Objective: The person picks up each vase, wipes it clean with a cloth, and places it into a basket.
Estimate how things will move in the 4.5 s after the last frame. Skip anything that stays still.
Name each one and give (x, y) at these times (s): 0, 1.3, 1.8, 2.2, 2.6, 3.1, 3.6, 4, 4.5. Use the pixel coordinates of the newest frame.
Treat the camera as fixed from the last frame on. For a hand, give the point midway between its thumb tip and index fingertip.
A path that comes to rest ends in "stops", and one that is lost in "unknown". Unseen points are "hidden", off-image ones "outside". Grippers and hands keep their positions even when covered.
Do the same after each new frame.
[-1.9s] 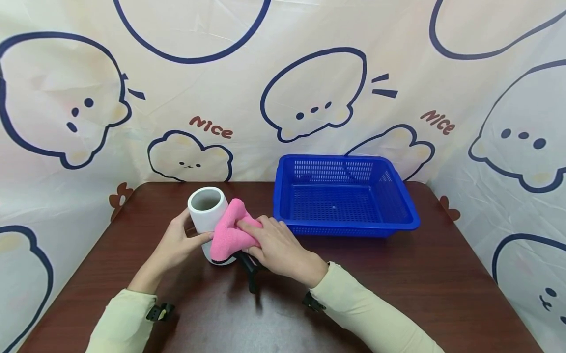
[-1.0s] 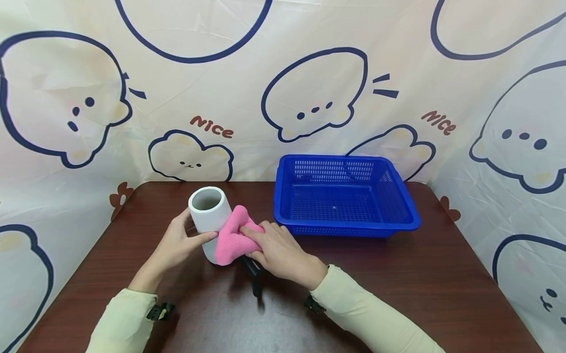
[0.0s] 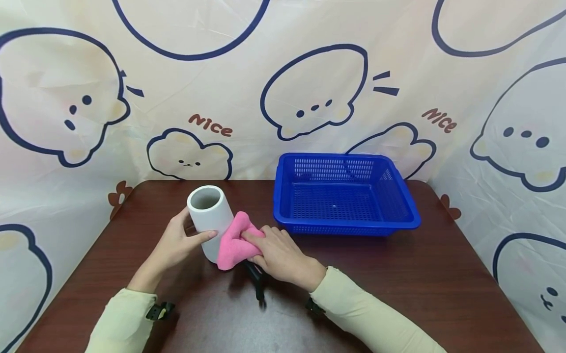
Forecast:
pink cloth with black trim: (239, 241) (242, 256) (244, 261) (245, 261) (247, 261) (248, 257) (248, 251) (246, 245) (244, 238)
right hand: (239, 247) (243, 262) (244, 268) (245, 267) (246, 266) (248, 261) (248, 254) (247, 250) (245, 242)

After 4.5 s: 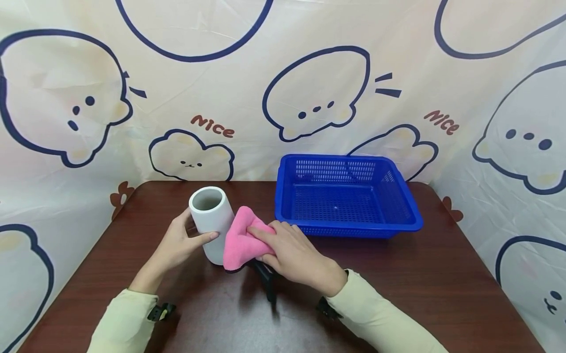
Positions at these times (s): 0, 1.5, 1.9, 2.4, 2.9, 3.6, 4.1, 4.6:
pink cloth with black trim: (246, 239) (235, 218) (234, 218) (235, 220) (235, 223) (236, 226) (237, 228) (238, 231)
right hand: (246, 243) (236, 222) (235, 224) (235, 227) (235, 229) (236, 233) (237, 236) (238, 239)

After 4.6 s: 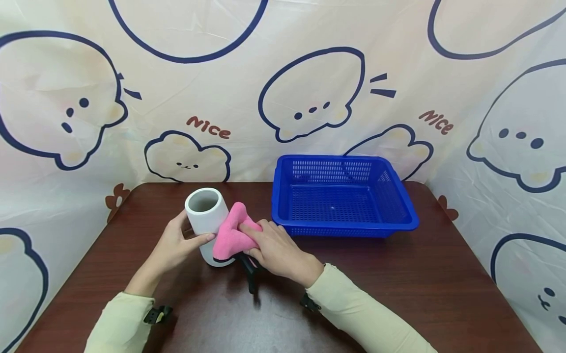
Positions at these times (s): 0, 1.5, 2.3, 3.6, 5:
pink cloth with black trim: (235, 232) (239, 242) (240, 247) (243, 255) (245, 257)
right hand: (235, 241) (240, 249) (240, 254) (243, 260) (246, 264)

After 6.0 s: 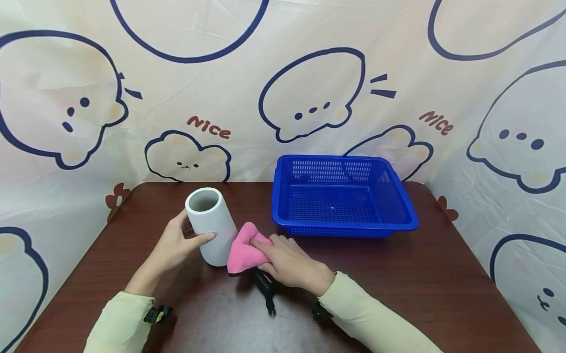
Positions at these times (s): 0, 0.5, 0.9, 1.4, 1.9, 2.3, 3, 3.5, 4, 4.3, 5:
pink cloth with black trim: (249, 249) (248, 244) (248, 238) (243, 230) (238, 220) (235, 216) (231, 217) (231, 220) (233, 225) (234, 228) (236, 232)
right hand: (248, 254) (248, 251) (247, 245) (244, 235) (239, 226) (236, 221) (232, 223) (233, 227) (234, 232) (235, 235) (236, 239)

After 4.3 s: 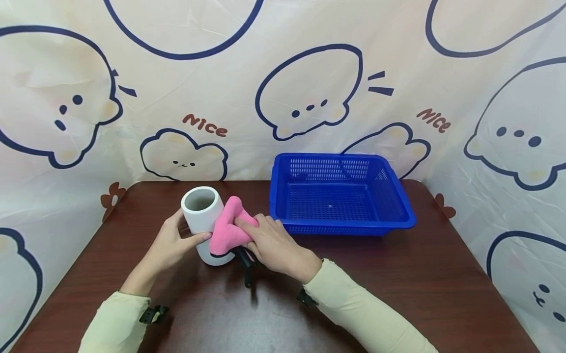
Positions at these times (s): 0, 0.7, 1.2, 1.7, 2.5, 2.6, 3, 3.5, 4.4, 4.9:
pink cloth with black trim: (231, 227) (233, 231) (234, 235) (236, 239) (238, 246) (239, 249) (241, 255) (241, 257) (246, 253) (240, 238)
right hand: (232, 234) (233, 239) (234, 243) (235, 246) (237, 251) (239, 254) (242, 262) (242, 263) (246, 258) (240, 244)

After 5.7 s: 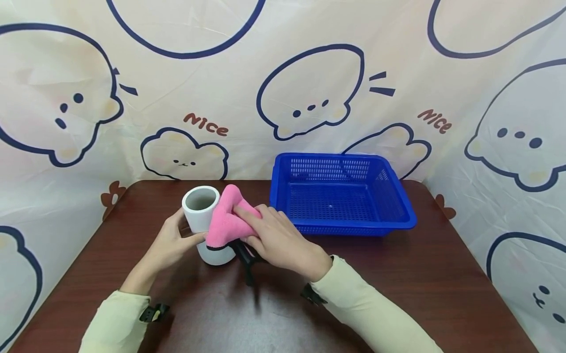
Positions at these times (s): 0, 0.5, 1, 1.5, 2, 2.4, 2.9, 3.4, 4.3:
pink cloth with black trim: (230, 218) (228, 216) (227, 217) (227, 218) (229, 222) (231, 226) (232, 230) (233, 234) (236, 240)
right hand: (232, 222) (229, 222) (228, 223) (228, 225) (229, 228) (231, 233) (233, 236) (234, 241) (236, 246)

